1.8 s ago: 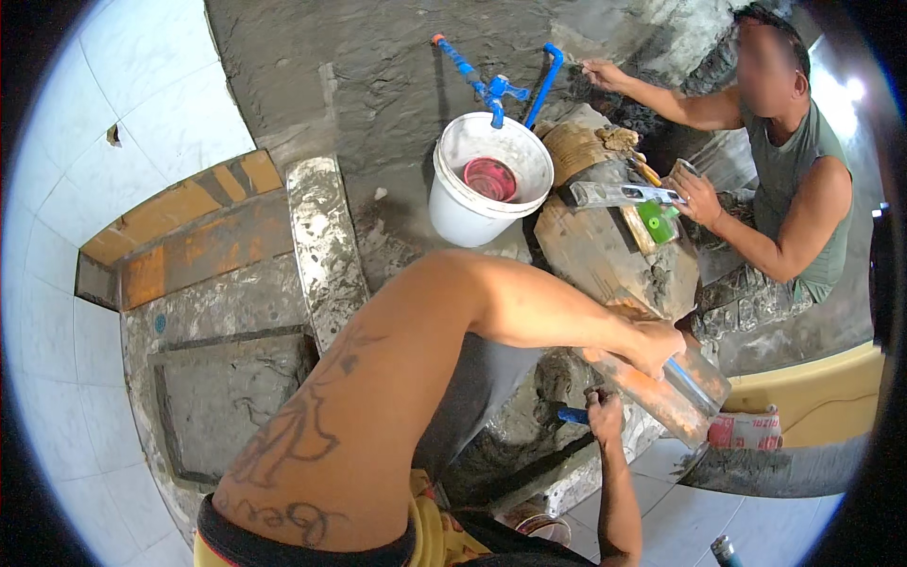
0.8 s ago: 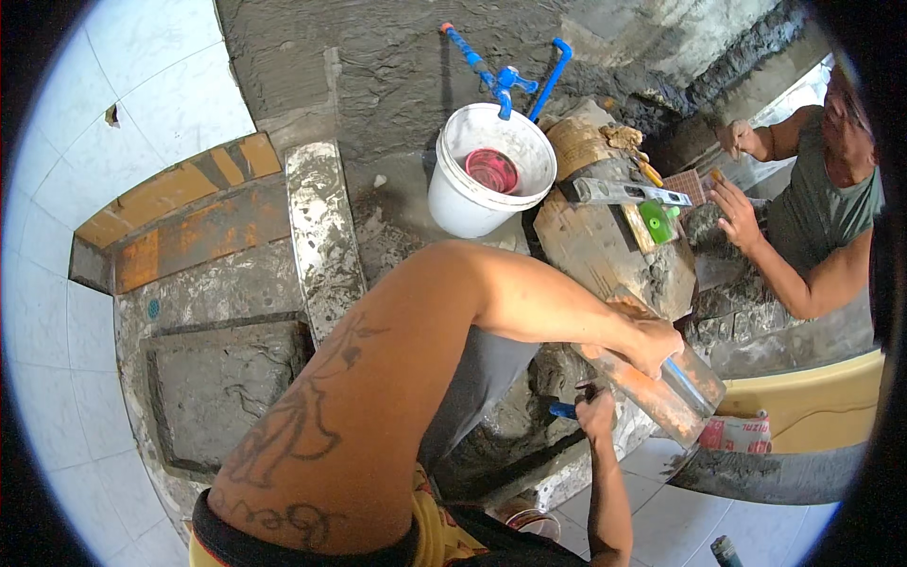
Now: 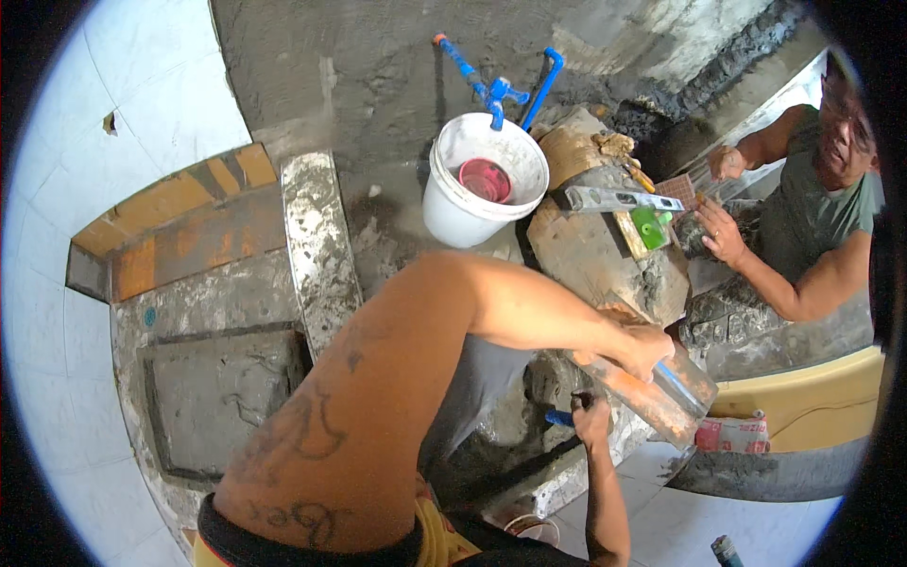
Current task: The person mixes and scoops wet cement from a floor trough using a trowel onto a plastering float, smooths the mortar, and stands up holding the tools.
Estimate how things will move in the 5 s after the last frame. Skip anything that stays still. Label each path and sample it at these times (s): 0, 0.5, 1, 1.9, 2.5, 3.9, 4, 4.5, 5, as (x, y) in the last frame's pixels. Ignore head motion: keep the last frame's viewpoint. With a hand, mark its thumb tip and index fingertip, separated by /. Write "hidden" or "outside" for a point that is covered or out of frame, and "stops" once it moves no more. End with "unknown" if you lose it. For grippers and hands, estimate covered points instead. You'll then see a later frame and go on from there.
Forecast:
rectangular metal plastering float with blue handle: (646, 371) (646, 371) (645, 373) (345, 126) (371, 75) (676, 387) (674, 387) (671, 394) (670, 394)
left hand: (643, 384)/(655, 369) (643, 383)/(659, 367) (643, 381)/(657, 365) (336, 132)/(320, 123) (376, 82)/(362, 71) (675, 390)/(676, 373) (672, 390)/(674, 372) (667, 395)/(668, 377) (666, 397)/(667, 378)

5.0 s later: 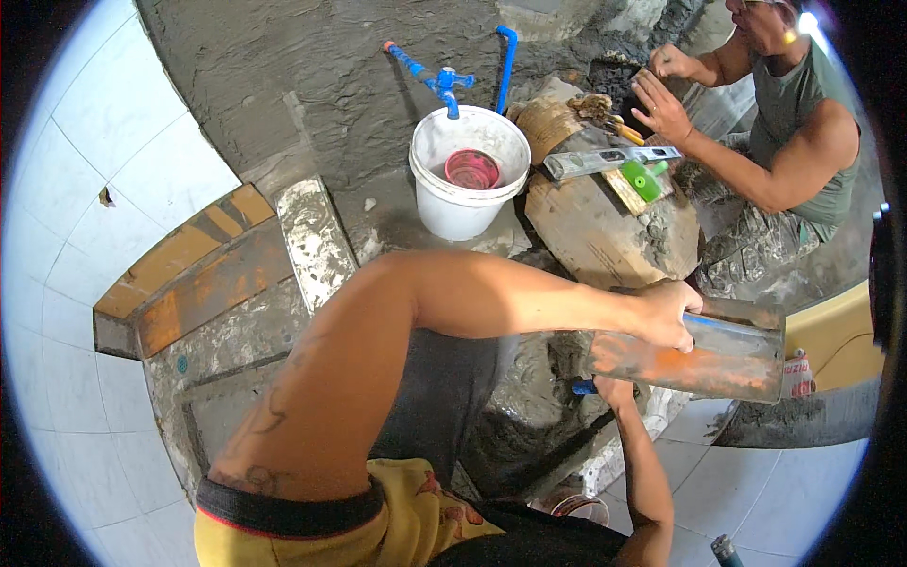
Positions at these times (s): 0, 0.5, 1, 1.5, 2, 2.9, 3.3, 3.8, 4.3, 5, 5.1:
right hand: (594, 367)/(589, 359) (604, 362)/(600, 348) (601, 360)/(598, 346) (602, 361)/(607, 340) (603, 362)/(605, 344) (601, 363)/(596, 352) (603, 362)/(606, 344) (600, 361)/(602, 343) (604, 359)/(605, 344) stops

